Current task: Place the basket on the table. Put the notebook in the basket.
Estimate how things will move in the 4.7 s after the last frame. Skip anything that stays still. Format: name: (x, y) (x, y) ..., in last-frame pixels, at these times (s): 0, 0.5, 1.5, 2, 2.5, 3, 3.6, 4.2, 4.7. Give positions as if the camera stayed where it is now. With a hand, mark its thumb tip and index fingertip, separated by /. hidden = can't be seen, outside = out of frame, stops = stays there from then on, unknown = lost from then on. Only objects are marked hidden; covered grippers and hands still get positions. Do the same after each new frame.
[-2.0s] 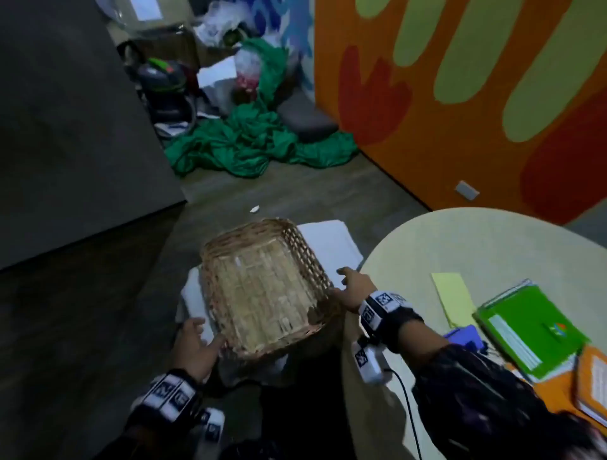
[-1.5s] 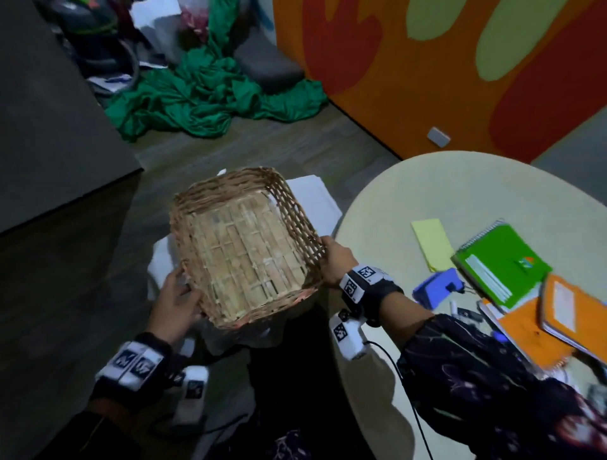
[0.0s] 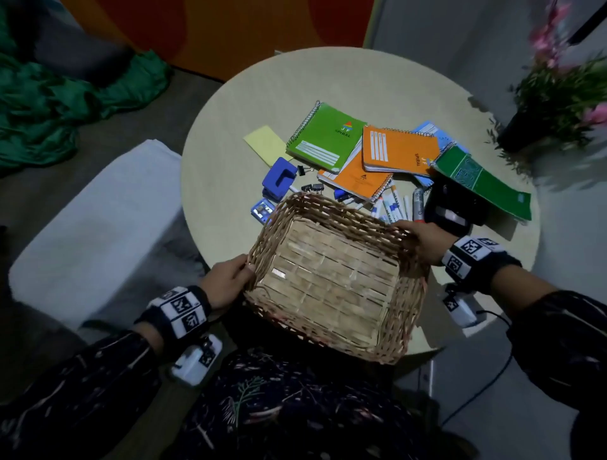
wicker basket: (334, 277) (332, 281) (335, 294) stops
green steno notebook: (481, 184) (481, 184) (501, 161) (374, 135) (305, 226) (292, 267) (297, 265) (278, 317) hidden
orange Spiral notebook: (400, 152) (400, 152) (400, 152) (400, 152) (386, 159) (391, 155) (434, 83) (314, 270) (304, 273)
left hand: (253, 265)/(254, 269) (256, 241)/(243, 249) (449, 154)/(429, 162) (309, 146)/(325, 138) (267, 197)/(281, 195) (301, 209)/(308, 211) (261, 253)/(267, 239) (251, 310)/(273, 271) (296, 137)/(290, 134)
right hand: (411, 240)/(391, 226) (398, 236)/(393, 219) (524, 192)/(528, 181) (428, 144)/(435, 137) (389, 158)/(389, 145) (395, 139)/(399, 130) (476, 66)/(477, 55) (346, 277)/(344, 275) (382, 190)/(390, 206)

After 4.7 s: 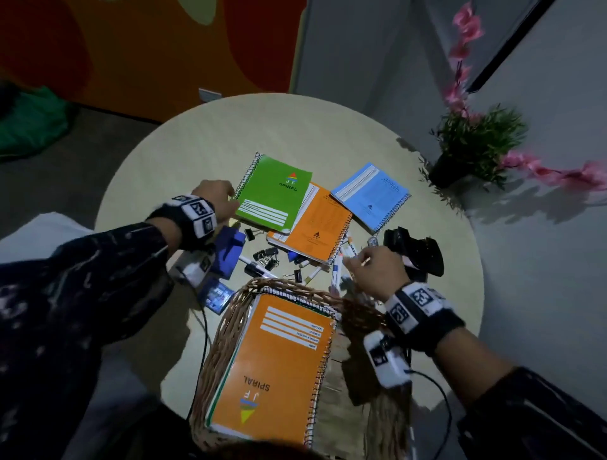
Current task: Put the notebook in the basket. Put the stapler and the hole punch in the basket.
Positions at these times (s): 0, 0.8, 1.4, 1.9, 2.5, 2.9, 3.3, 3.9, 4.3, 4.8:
light green spiral notebook: (272, 193) (256, 194) (287, 387) (263, 410) (263, 410) (263, 410) (263, 410) hidden hidden hidden
orange record notebook: (313, 224) (316, 220) (341, 232) (292, 332) (314, 312) stops
blue spiral notebook: (370, 196) (370, 196) (370, 196) (370, 196) (376, 193) (373, 180) (369, 167) (289, 393) (301, 383) (301, 383)
small blue hole punch: (228, 250) (228, 250) (228, 250) (228, 250) (228, 250) (230, 250) (213, 246) (285, 294) (393, 445) (368, 449)
large black hole punch: (414, 252) (414, 252) (414, 252) (414, 252) (414, 252) (414, 252) (414, 252) (414, 252) (416, 271) (406, 266)
left hand: (239, 202)/(231, 198) (230, 179)/(225, 170) (238, 388)/(240, 348) (210, 368)/(223, 356) (236, 230)/(216, 222) (228, 241)/(224, 246) (199, 239)/(211, 236) (268, 277)/(285, 270) (382, 404)/(383, 411) (352, 420)/(362, 412)
right hand: (345, 258)/(355, 273) (333, 244)/(338, 241) (377, 251)/(386, 252) (324, 392)/(323, 369) (385, 188)/(396, 190) unknown

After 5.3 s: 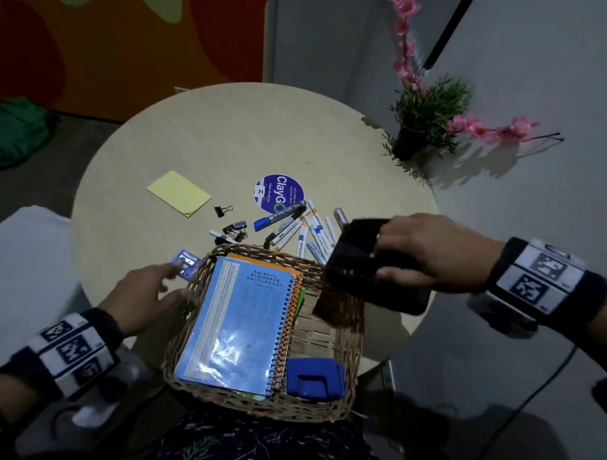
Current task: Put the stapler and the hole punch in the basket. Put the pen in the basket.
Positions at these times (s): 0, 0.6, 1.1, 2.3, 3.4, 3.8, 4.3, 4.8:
wicker basket: (267, 332) (281, 344) (279, 335) stops
large black hole punch: (377, 267) (327, 333) (351, 322) stops
silver marker with red cap: (340, 218) (340, 218) (340, 218) (303, 241) (265, 335) (281, 327) stops
bunch of blue, black and red markers: (279, 215) (279, 215) (280, 215) (265, 258) (243, 335) stops
bunch of thin white pens: (319, 231) (319, 231) (319, 231) (319, 231) (319, 231) (319, 231) (319, 231) (314, 215)
black-capped marker: (285, 226) (285, 226) (285, 226) (285, 226) (285, 226) (285, 226) (291, 215) (297, 204)
left hand: (187, 293)/(181, 274) (194, 333)/(206, 320) (270, 210)/(260, 200) (247, 251)/(251, 247) (249, 352)/(246, 331) (269, 204)/(266, 199) unknown
right hand: (379, 272)/(380, 259) (341, 358)/(338, 339) (344, 214)/(348, 199) (309, 259)/(320, 240) (258, 330)/(258, 320) (371, 224)/(377, 216) (359, 239)/(359, 235) (310, 233)/(325, 225)

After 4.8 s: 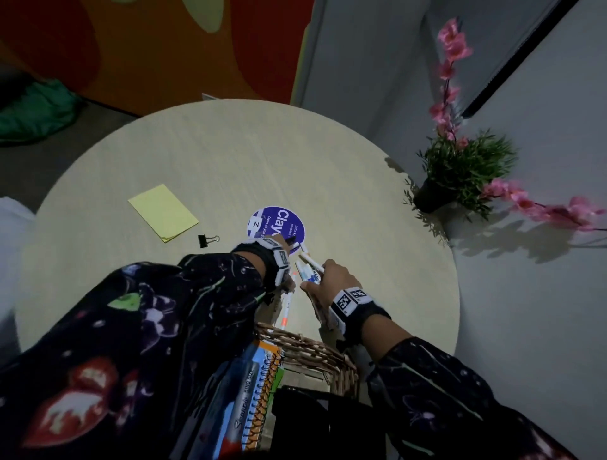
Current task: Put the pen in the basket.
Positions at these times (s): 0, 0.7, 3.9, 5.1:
bunch of thin white pens: (309, 268) (311, 262) (371, 286) (227, 403)
black-capped marker: (293, 248) (281, 248) hidden (198, 398)
white pen with orange tip: (286, 308) (286, 308) (292, 214) (146, 381)
left hand: (284, 290)/(274, 262) (283, 274)/(265, 263) (285, 230)/(282, 236) (131, 301)/(156, 278)
right hand: (302, 284)/(322, 277) (314, 278)/(323, 274) (362, 285)/(352, 267) (218, 277)/(202, 263)

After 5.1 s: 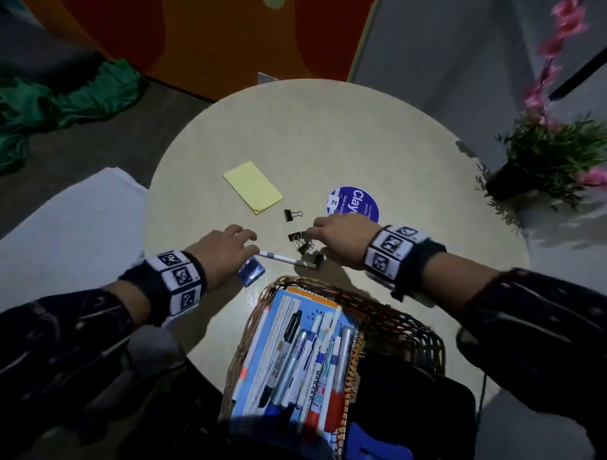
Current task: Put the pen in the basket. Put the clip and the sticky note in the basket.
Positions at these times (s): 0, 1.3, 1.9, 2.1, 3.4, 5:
yellow sticky note pad: (252, 187) (252, 187) (252, 187) (252, 187) (252, 187) (245, 203)
small blue box-shaped sharpener: (250, 271) (256, 359) stops
white pen with grey band: (285, 259) (322, 351) hidden hidden hidden hidden
bunch of black binder clips: (302, 243) (302, 243) (307, 235) (308, 233) (357, 221) (296, 365)
left hand: (241, 263)/(258, 244) (282, 294)/(276, 275) (298, 239)/(299, 224) (296, 237)/(297, 227) (283, 233)/(282, 228) (245, 201)/(242, 197)
right hand: (321, 247)/(304, 234) (332, 338)/(335, 334) (313, 264)/(303, 245) (310, 251)/(306, 244) (355, 235)/(349, 232) outside/(410, 458)

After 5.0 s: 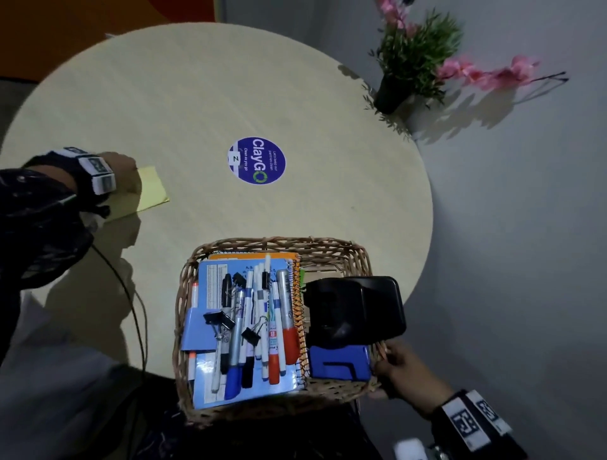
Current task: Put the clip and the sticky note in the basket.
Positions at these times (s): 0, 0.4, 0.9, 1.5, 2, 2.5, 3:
wicker basket: (280, 327) (274, 298) (263, 267) (199, 276) outside outside outside
yellow sticky note pad: (142, 190) (184, 259) outside stops
left hand: (133, 186)/(128, 183) (166, 242)/(166, 210) (208, 255)/(208, 231) (92, 264)/(79, 281) outside outside outside
right hand: (372, 364)/(363, 352) (363, 278)/(354, 271) (333, 217)/(336, 197) (253, 282)/(246, 271) outside outside outside

